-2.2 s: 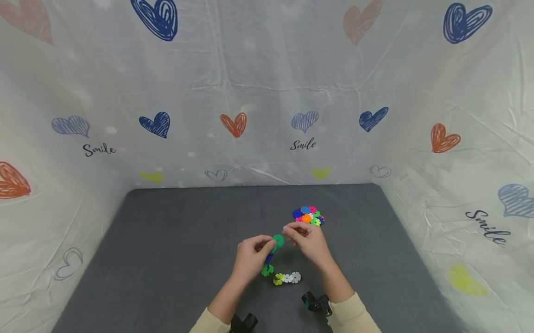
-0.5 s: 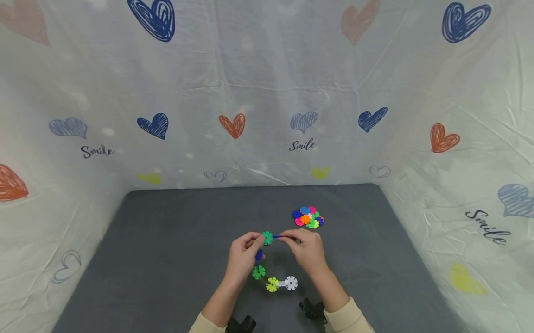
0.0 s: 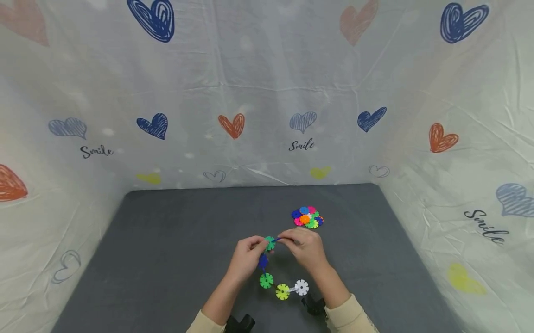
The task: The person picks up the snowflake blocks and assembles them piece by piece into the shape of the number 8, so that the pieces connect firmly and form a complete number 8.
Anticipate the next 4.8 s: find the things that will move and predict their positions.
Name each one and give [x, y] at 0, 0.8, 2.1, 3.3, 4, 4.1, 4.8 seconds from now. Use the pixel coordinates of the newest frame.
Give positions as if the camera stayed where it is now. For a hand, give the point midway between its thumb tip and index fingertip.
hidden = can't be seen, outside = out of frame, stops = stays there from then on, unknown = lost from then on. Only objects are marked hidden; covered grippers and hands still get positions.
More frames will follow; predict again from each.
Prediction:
multicolored snowflake block chain: [266, 280] [274, 267] [261, 273] [272, 285] [276, 280] stops
dark blue snowflake block: [276, 240] [262, 233] [271, 237] [270, 250] [259, 246] stops
orange snowflake block: [305, 219] [305, 219] [280, 235] [275, 243] [263, 237] stops
light blue snowflake block: [304, 210] [304, 210] [304, 210] [304, 210] [304, 206] [303, 207] [282, 225]
left hand: [268, 243] [258, 239] [264, 240] [270, 242] [258, 239] stops
right hand: [277, 241] [305, 218] [280, 233] [276, 235] [303, 205] [302, 206] [283, 226]

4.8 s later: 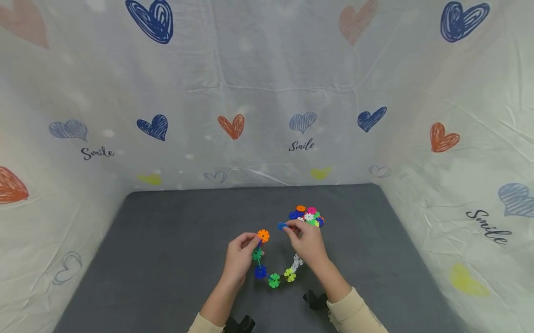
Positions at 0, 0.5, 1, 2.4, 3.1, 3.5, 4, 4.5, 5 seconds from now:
multicolored snowflake block chain: [275, 280] [265, 283] [271, 295] [277, 282] [271, 285] [276, 285] [292, 284] [296, 276] [294, 277]
dark blue snowflake block: [260, 245] hidden hidden hidden hidden hidden hidden [261, 264] [259, 264]
orange snowflake block: [264, 236] [265, 239] [267, 244] [258, 241] [263, 244] [267, 243] [271, 256] [258, 254] [257, 254]
light blue snowflake block: [282, 226] [274, 238] [274, 243] [265, 235] [270, 241] [274, 240] [267, 242] [260, 244] [259, 244]
yellow snowflake block: [314, 224] [314, 224] [314, 224] [310, 226] [279, 238] [281, 236] [278, 240] [263, 235] [263, 235]
left hand: [259, 237] [261, 239] [264, 244] [257, 240] [263, 241] [265, 241] [274, 240] [260, 237] [259, 237]
right hand: [283, 227] [274, 240] [273, 242] [309, 227] [276, 235] [278, 232] [279, 235] [317, 223] [319, 229]

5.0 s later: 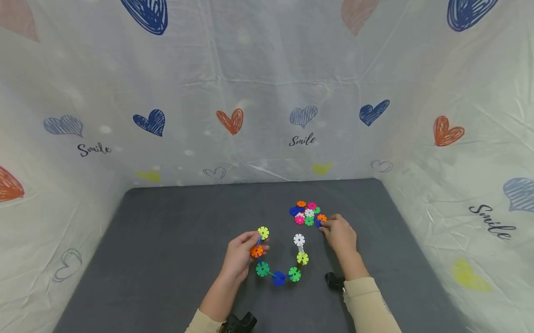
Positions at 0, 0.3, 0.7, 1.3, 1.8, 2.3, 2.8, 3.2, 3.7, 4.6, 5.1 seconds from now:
multicolored snowflake block chain: [295, 274] [291, 276] [289, 281] [278, 283] [280, 289] [291, 295] [288, 283] [289, 282] [289, 284] [292, 277] [298, 273]
dark blue snowflake block: [259, 261] [259, 262] [259, 262] hidden hidden hidden hidden hidden hidden hidden [270, 279]
orange snowflake block: [257, 251] [258, 252] [259, 252] [259, 252] [258, 254] [261, 259] [258, 258] [257, 257] [258, 257] [262, 257] [265, 271]
light blue snowflake block: [259, 241] [261, 243] [263, 243] hidden hidden hidden hidden hidden hidden hidden [265, 263]
yellow snowflake block: [263, 232] [264, 234] [267, 234] [267, 236] [267, 237] [271, 242] [265, 241] [265, 240] [266, 240] [268, 241] [267, 255]
dark blue snowflake block: [319, 223] [320, 224] [294, 224] [277, 236] [276, 236] [278, 240] [273, 237] [272, 237] [276, 237] [274, 238] [271, 243]
orange snowflake block: [322, 218] [322, 218] [322, 218] [322, 218] [322, 218] [322, 218] [321, 218] [319, 222] [286, 234] [281, 235] [276, 239]
left hand: [260, 234] [261, 235] [263, 234] [263, 236] [263, 235] [269, 241] [264, 239] [263, 237] [265, 237] [264, 237] [274, 240]
right hand: [320, 225] [321, 226] [295, 227] [278, 239] [277, 239] [278, 241] [322, 214] [319, 223] [286, 234] [279, 232] [289, 224]

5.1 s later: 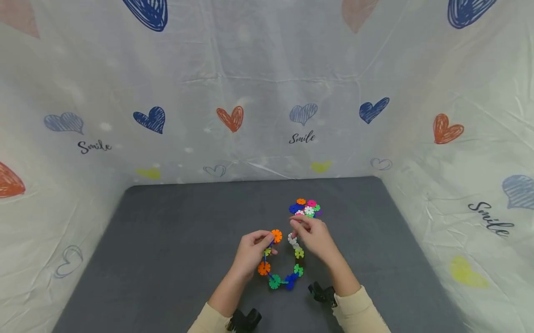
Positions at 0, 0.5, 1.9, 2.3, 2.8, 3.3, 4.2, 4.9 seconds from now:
multicolored snowflake block chain: [298, 270] [303, 272] [292, 281] [296, 273] [298, 270] [299, 270] [277, 242] [274, 236]
orange snowflake block: [264, 268] [264, 271] [257, 273] [257, 270] [256, 271] [259, 272] hidden [237, 253]
yellow snowflake block: [267, 252] [264, 252] [261, 254] [258, 251] [258, 251] [261, 254] hidden [236, 239]
dark blue snowflake block: [271, 240] [269, 245] hidden hidden hidden hidden hidden [239, 232]
orange snowflake block: [276, 236] [273, 237] [273, 239] [268, 235] [266, 236] [270, 239] [244, 225] [243, 226]
green snowflake block: [309, 218] [310, 217] [282, 239] [278, 234] [276, 236] [279, 239] [251, 224] [250, 222]
left hand: [274, 237] [270, 237] [270, 238] [264, 234] [263, 234] [267, 238] [253, 230] [272, 249]
right hand: [289, 222] [309, 219] [282, 240] [286, 242] [283, 239] [283, 241] [283, 241] [296, 218]

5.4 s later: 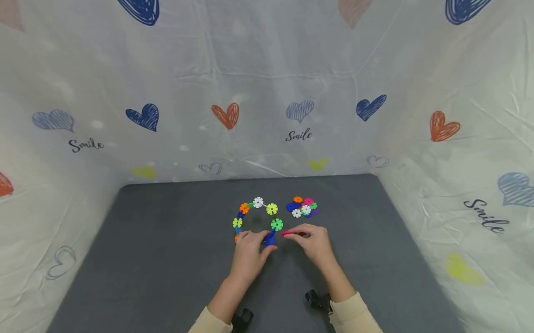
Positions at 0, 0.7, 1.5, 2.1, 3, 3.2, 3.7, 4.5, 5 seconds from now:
multicolored snowflake block chain: [277, 224] [281, 230] [268, 232] [267, 231] [270, 231] [270, 232] [270, 233] [272, 233] [268, 236]
orange snowflake block: [237, 239] [243, 235] [233, 254] [233, 253] [235, 252] [235, 248] [234, 243] [235, 253] hidden
light blue snowflake block: [237, 230] hidden hidden hidden [233, 246] [233, 242] [234, 235] hidden hidden
yellow snowflake block: [237, 222] [241, 221] [228, 241] [228, 241] [232, 239] [233, 236] [235, 230] [232, 240] [230, 261]
dark blue snowflake block: [240, 215] [245, 215] [229, 233] [229, 233] [234, 232] [235, 229] [239, 223] [235, 233] [230, 253]
orange snowflake block: [244, 208] [251, 209] [232, 227] [232, 227] [237, 224] [239, 221] [244, 218] [238, 226] [231, 246]
green snowflake block: [251, 204] [258, 206] [238, 221] [239, 221] [244, 220] [245, 218] [251, 214] [245, 221] [236, 239]
pink snowflake block: [287, 233] [278, 242] [272, 241] stops
white snowflake block: [296, 213] [296, 213] [296, 213] [294, 226] [279, 240] [278, 241] [275, 244] [279, 240] [276, 239]
right hand: [284, 235] [277, 243] [294, 214] [291, 226] [278, 236] stops

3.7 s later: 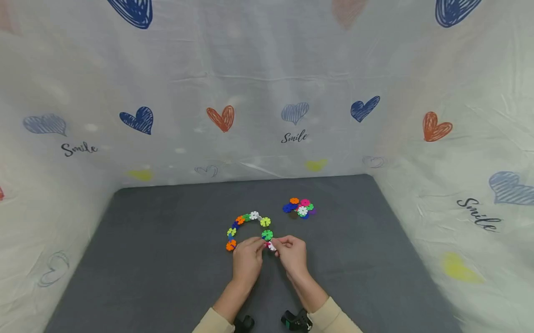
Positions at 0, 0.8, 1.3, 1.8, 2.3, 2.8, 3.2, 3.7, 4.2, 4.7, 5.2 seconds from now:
multicolored snowflake block chain: [267, 235] [268, 234] [265, 238] [256, 235] [259, 227] [263, 230] [264, 232] [264, 230] [267, 234] [267, 236] [269, 238]
orange snowflake block: [231, 245] [232, 255] hidden hidden hidden hidden hidden hidden [233, 257] [232, 256] hidden
light blue snowflake block: [230, 238] hidden hidden hidden hidden hidden hidden hidden [232, 251] [230, 249] hidden
yellow snowflake block: [231, 232] [229, 242] [227, 264] [221, 266] [224, 257] [228, 247] stops
dark blue snowflake block: [235, 225] [231, 235] [227, 256] [219, 258] [224, 248] [228, 239] stops
orange snowflake block: [240, 220] [235, 228] [228, 248] [219, 250] [225, 241] [231, 231] stops
green snowflake block: [247, 216] [241, 224] [233, 241] [224, 243] [230, 234] [236, 226] [237, 226] stops
white snowflake block: [272, 246] [276, 242] [273, 241] [272, 237] [270, 234] [272, 235] [276, 236] [275, 236] [273, 240] [273, 244] [277, 245]

